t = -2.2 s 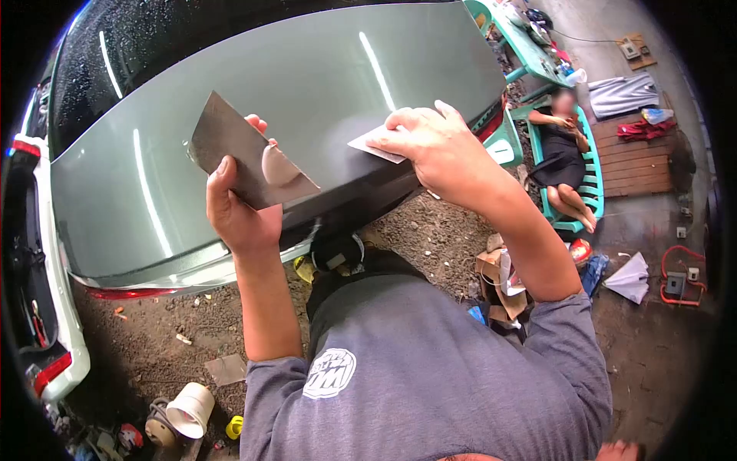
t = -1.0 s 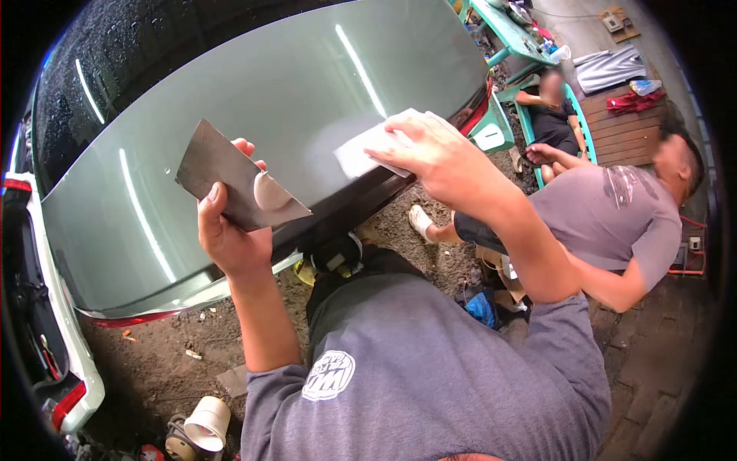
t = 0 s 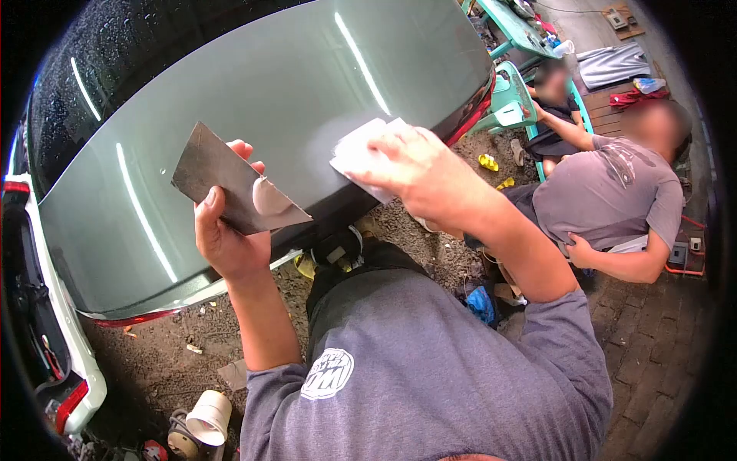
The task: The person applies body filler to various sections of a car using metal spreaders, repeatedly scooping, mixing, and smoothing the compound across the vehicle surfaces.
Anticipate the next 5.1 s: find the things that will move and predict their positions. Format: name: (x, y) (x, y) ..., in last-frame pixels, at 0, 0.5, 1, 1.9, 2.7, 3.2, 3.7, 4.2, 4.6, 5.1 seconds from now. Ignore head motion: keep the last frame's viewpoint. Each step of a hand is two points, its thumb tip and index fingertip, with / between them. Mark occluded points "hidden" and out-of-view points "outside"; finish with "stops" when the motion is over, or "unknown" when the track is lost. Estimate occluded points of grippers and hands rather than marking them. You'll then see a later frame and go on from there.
metal spreader with a blob of pink filler: (233, 182) (234, 180) (230, 183) (405, 337) (387, 417) (352, 454) (201, 388) (176, 335) (171, 343) (141, 423)
metal spreader with a filler-smeared edge: (371, 159) (369, 145) (409, 210) (472, 310) (431, 384) (394, 424) (382, 391) (271, 431) (282, 442) outside
gray-green car trunk lid: (290, 156) (290, 156) (290, 156) (290, 156) (290, 156) (290, 156) (290, 156) (290, 156) (244, 199) (222, 224)
left hand: (208, 195)/(219, 146) (208, 190)/(217, 141) (205, 193)/(217, 143) (403, 340)/(403, 322) (381, 422)/(377, 411) (357, 459)/(344, 451) (194, 393)/(192, 374) (166, 334)/(170, 327) (163, 343)/(167, 335) (133, 428)/(127, 398)
right hand: (399, 178)/(357, 168) (405, 152)/(359, 143) (436, 229)/(403, 220) (479, 326)/(469, 323) (441, 385)/(426, 394) (402, 425)/(388, 437) (397, 399)/(382, 379) (306, 440)/(261, 423) (315, 458)/(283, 432) outside/(318, 449)

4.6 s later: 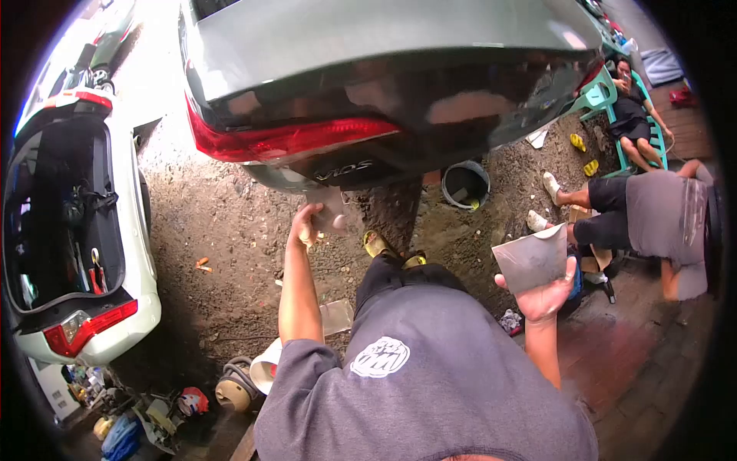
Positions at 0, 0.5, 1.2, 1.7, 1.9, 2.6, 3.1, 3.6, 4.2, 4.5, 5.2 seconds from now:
metal spreader with a blob of pink filler: (327, 209) (294, 260) (174, 243) (201, 244) (231, 245) (255, 231) (258, 222) (258, 228) (259, 228) (258, 224) (262, 222)
metal spreader with a filler-smeared edge: (532, 258) (547, 299) (543, 330) (527, 314) (508, 267) (486, 246) (497, 242) (513, 218) (540, 210) (556, 222) (562, 220)
gray-green car trunk lid: (420, 98) (452, 86) outside (445, 4) (431, 27) (405, 52) (404, 58) (394, 58) stops
left hand: (317, 206)/(324, 200) (280, 260)/(295, 207) (132, 286)/(196, 95) (170, 261)/(245, 133) (204, 253)/(264, 165) (233, 228)/(276, 164) (229, 217)/(259, 158) (228, 227)/(270, 165) (239, 227)/(269, 161) (239, 220)/(269, 161) (240, 221)/(267, 157)
right hand: (575, 260)/(545, 230) (578, 314)/(557, 275) (552, 358)/(557, 306) (470, 355)/(489, 327) (456, 314)/(461, 279) (448, 292)/(451, 266) (463, 282)/(468, 259) (477, 265)/(490, 237) (502, 248)/(518, 218) (519, 257)/(536, 232) (532, 251)/(548, 225)

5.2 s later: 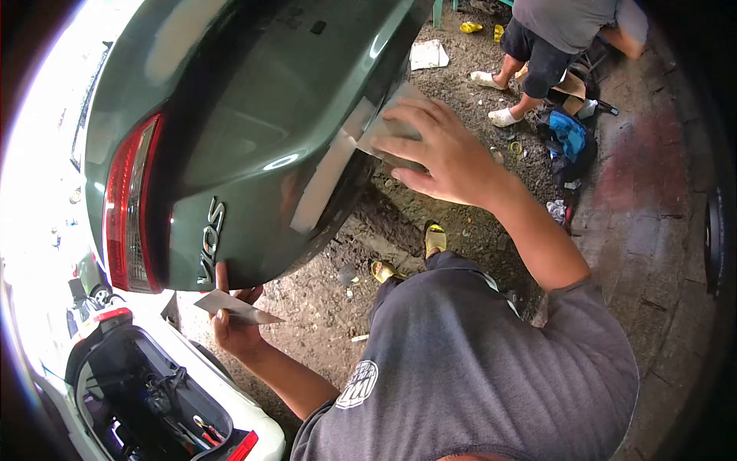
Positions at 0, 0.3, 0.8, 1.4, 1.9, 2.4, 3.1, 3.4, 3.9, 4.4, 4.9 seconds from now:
metal spreader with a blob of pink filler: (234, 308) (233, 307) (233, 309) (233, 309) (233, 312) (232, 311) (234, 310) (232, 312) (235, 313) (243, 347) (377, 276)
metal spreader with a filler-smeared edge: (395, 126) (374, 116) (400, 139) (352, 142) (369, 165) (331, 171) (320, 198) (313, 200) (363, 217) (432, 274) (467, 280)
gray-green car trunk lid: (253, 138) (254, 140) (256, 141) (255, 141) (254, 140) (254, 138) (255, 134) (254, 135) (253, 133) (249, 129) (256, 94)
left hand: (217, 315)/(212, 272) (217, 315)/(214, 274) (217, 316)/(216, 278) (217, 316)/(218, 276) (217, 318)/(217, 278) (215, 318)/(219, 277) (217, 319)/(221, 278) (217, 320)/(221, 280) (217, 320)/(221, 281) (229, 348)/(243, 347) (355, 282)/(362, 262)
right hand: (404, 171)/(383, 145) (384, 164)/(364, 136) (406, 183)/(384, 158) (357, 196)/(339, 168) (379, 216)/(355, 188) (341, 226)/(319, 203) (335, 258)/(310, 237) (325, 252)/(303, 236) (369, 260)/(348, 237) (479, 261)/(431, 252) (470, 308)/(470, 287)

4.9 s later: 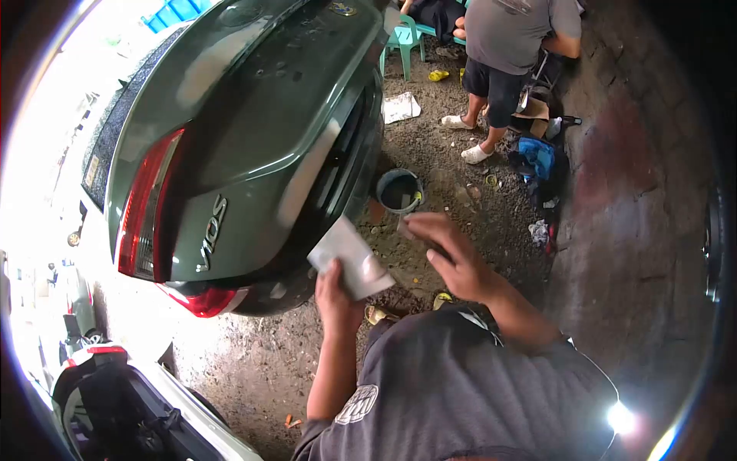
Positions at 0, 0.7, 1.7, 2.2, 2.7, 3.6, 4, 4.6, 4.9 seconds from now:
metal spreader with a blob of pink filler: (349, 258) (481, 230) (439, 292) (326, 418) (238, 421) (241, 361) (236, 353) (220, 396) (206, 400)
metal spreader with a filler-smeared edge: (412, 227) (514, 204) (494, 233) (380, 310) (297, 294) (393, 369) (265, 332) (171, 310) (142, 328)
gray-green car trunk lid: (253, 133) (253, 133) (253, 133) (253, 133) (249, 157) (229, 196) (229, 196) (179, 152) (164, 141)
left hand: (330, 261)/(336, 249) (476, 227)/(474, 222) (424, 302)/(419, 292) (315, 436)/(310, 419) (227, 428)/(225, 416) (229, 359)/(235, 353) (222, 351)/(229, 345) (210, 397)/(213, 388) (199, 404)/(201, 393)
right hand: (426, 260)/(413, 226) (521, 227)/(511, 215) (504, 246)/(493, 226) (403, 316)/(354, 295) (311, 308)/(289, 270) (398, 375)/(387, 359) (273, 344)/(260, 329) (172, 330)/(157, 272) (141, 340)/(125, 303)

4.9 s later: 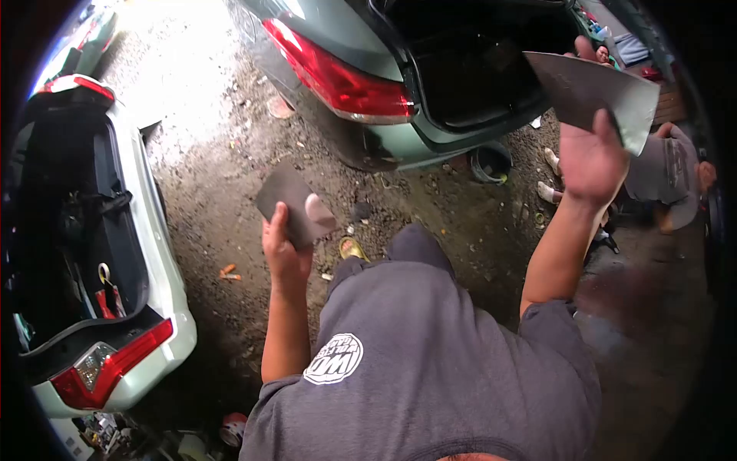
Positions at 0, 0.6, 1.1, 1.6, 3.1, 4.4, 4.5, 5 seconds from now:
metal spreader with a blob of pink filler: (294, 205) (406, 194) (472, 341) (524, 286) (527, 278) (512, 231) stops
metal spreader with a filler-smeared edge: (597, 98) (459, 143) (483, 211) (544, 229) (552, 201) (447, 175) stops
gray-green car trunk lid: (579, 9) outside hidden hidden hidden hidden hidden hidden
left hand: (277, 206)/(287, 191) (420, 202)/(389, 193) (478, 359)/(466, 355) (527, 297)/(518, 291) (530, 287)/(521, 285) (514, 236)/(509, 234) stops
right hand: (602, 110)/(600, 59) (470, 166)/(458, 164) (493, 204)/(463, 207) (551, 224)/(537, 227) (560, 196)/(543, 202) (454, 173)/(452, 172) stops

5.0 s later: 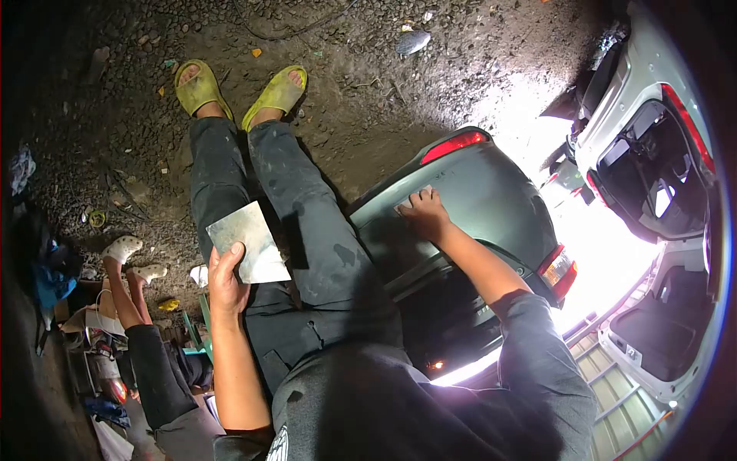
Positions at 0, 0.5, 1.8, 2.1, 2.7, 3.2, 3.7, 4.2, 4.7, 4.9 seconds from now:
metal spreader with a blob of pink filler: (249, 243) (252, 243) (269, 234) (360, 202) (385, 200) (287, 184) (285, 177) (285, 177) (293, 181) (292, 181)
metal spreader with a filler-smeared edge: (413, 201) (411, 204) (443, 183) (436, 215) (427, 210) (445, 185) (454, 189) (449, 177) (458, 173) (460, 176)
left hand: (235, 245)/(235, 223) (240, 244)/(240, 222) (258, 233)/(257, 217) (351, 195)/(354, 186) (385, 210)/(378, 200) (278, 186)/(277, 179) (279, 177)/(275, 172) (277, 173)/(278, 169) (285, 176)/(285, 172) (284, 178)/(284, 174)
right hand: (409, 215)/(403, 206) (409, 217)/(404, 208) (443, 192)/(431, 187) (454, 221)/(440, 205) (428, 238)/(419, 218) (445, 197)/(438, 193) (453, 199)/(444, 196) (447, 189)/(438, 183) (460, 180)/(448, 177) (464, 186)/(450, 183)

